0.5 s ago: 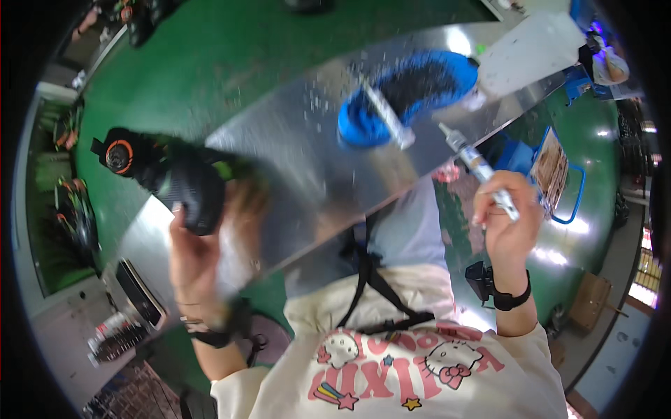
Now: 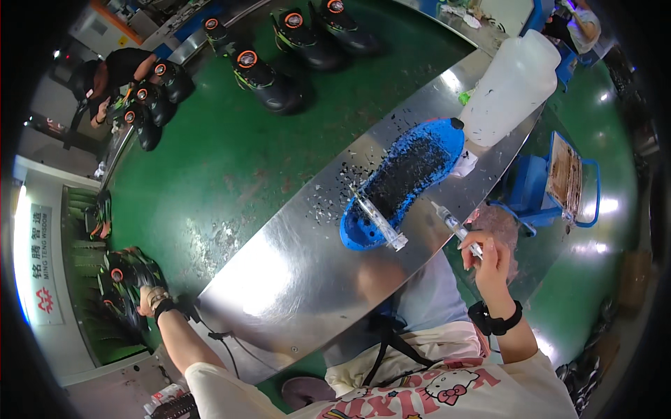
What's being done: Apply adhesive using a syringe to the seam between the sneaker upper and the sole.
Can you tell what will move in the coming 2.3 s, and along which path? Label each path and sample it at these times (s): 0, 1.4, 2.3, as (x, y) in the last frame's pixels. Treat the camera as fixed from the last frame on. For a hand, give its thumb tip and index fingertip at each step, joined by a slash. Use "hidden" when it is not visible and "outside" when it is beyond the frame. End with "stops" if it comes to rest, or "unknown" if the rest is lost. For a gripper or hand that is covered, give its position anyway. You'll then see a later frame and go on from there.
clear adhesive syringe with blue markings: (457, 227) (454, 221) (381, 347)
left hand: (150, 277)/(154, 277) (270, 392)/(261, 378) (210, 366)/(215, 349)
right hand: (486, 238)/(464, 244) (491, 228)/(459, 233) (426, 359)/(404, 370)

